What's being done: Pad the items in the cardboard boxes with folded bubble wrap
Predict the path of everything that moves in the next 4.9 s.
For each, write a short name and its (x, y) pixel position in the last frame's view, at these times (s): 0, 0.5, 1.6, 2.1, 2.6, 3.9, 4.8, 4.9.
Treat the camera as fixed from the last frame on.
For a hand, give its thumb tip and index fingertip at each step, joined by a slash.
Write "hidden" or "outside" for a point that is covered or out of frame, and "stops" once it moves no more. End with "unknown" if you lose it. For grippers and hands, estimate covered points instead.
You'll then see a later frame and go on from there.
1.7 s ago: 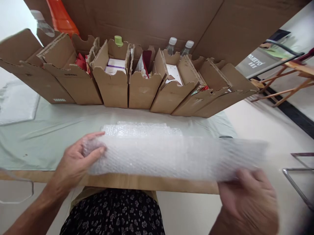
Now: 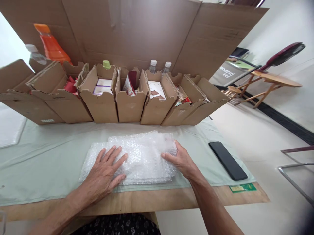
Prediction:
stack of bubble wrap sheets: (133, 160) (127, 161) hidden hidden outside (11, 128) stops
left hand: (122, 172)/(127, 157) (127, 151)/(129, 124) unknown
right hand: (162, 153)/(163, 143) (165, 158)/(165, 142) (85, 165)/(73, 118) (99, 157)/(95, 145) (106, 160)/(101, 152) (140, 170)/(134, 164) (170, 125)/(169, 123) (178, 124)/(176, 121)

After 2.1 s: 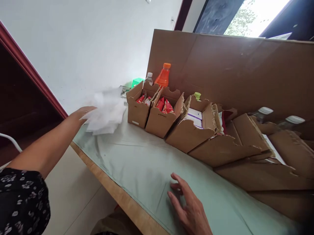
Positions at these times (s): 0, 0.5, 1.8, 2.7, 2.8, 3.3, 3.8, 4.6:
cardboard box with white carton: outside outside outside outside outside outside outside (278, 216)
right hand: (173, 191)/(173, 175) (174, 197)/(172, 184) outside (282, 216)/(278, 209) (313, 231)/(307, 221) outside outside outside

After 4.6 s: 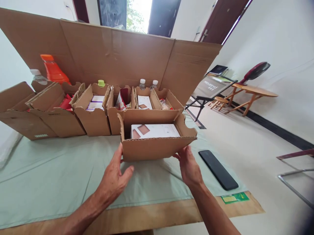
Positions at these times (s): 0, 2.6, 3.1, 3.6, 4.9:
cardboard box with white carton: (155, 137) (159, 128) stops
bubble wrap strip: hidden hidden (69, 199) (98, 185) (98, 185)
left hand: (130, 165)/(125, 143) outside outside unknown

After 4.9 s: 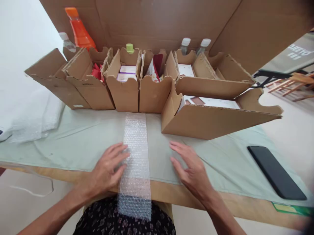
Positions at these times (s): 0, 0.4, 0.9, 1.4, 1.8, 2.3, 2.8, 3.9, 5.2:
bubble wrap strip: (135, 164) (127, 160) (124, 161) (128, 150) (129, 148) (129, 152) (132, 152) (136, 155) (150, 173)
left hand: (121, 160)/(130, 153) (123, 167)/(132, 163) (118, 166)/(128, 156) (120, 164)/(125, 155) (122, 180)/(129, 167) (121, 168)/(126, 162) (122, 173)/(128, 167) (127, 171)/(131, 160) (140, 175)/(143, 159)
right hand: (173, 156)/(167, 146) (157, 179)/(147, 169) (143, 189)/(135, 183) (146, 169)/(149, 154) (144, 173)/(137, 167) (145, 170)/(142, 162) (143, 172)/(138, 169) (145, 169)/(141, 161) (160, 175)/(155, 174)

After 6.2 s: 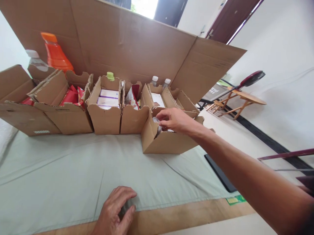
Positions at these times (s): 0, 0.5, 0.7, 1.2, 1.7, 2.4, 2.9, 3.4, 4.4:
cardboard box with white carton: (172, 135) (172, 135) (172, 135) (153, 169) (154, 156) (144, 136) (155, 154) (208, 151) (196, 119)
left hand: (131, 203)/(138, 197) (141, 183)/(138, 159) (157, 159)/(147, 134) (126, 206)/(118, 180) (121, 197)/(114, 163) (112, 171)/(104, 150) (129, 205)/(122, 178) (216, 234)/(205, 185) (137, 179)/(143, 172)
right hand: (158, 122)/(156, 121) (223, 149)/(223, 143) (193, 148)/(195, 139) (177, 187)/(178, 172) (165, 180)/(170, 171) (157, 160)/(161, 149) (173, 170)/(173, 161) (229, 170)/(216, 158) (198, 133)/(196, 128)

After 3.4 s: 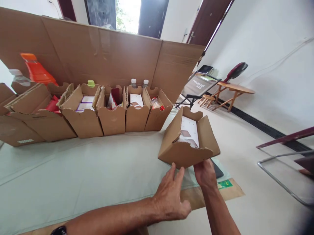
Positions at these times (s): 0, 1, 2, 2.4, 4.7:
cardboard box with white carton: (189, 140) (179, 113) (174, 108) stops
cardboard box with snack packets: (158, 109) (158, 109) (182, 162) (187, 168) (112, 131)
left hand: (190, 214)/(183, 171) (119, 173)/(125, 167) (117, 177)/(122, 164) (147, 159)/(148, 135) (51, 227)/(53, 224)
right hand: (201, 153)/(192, 145) (177, 125)/(177, 121) (201, 188)/(198, 181) (185, 206)/(198, 192) unknown

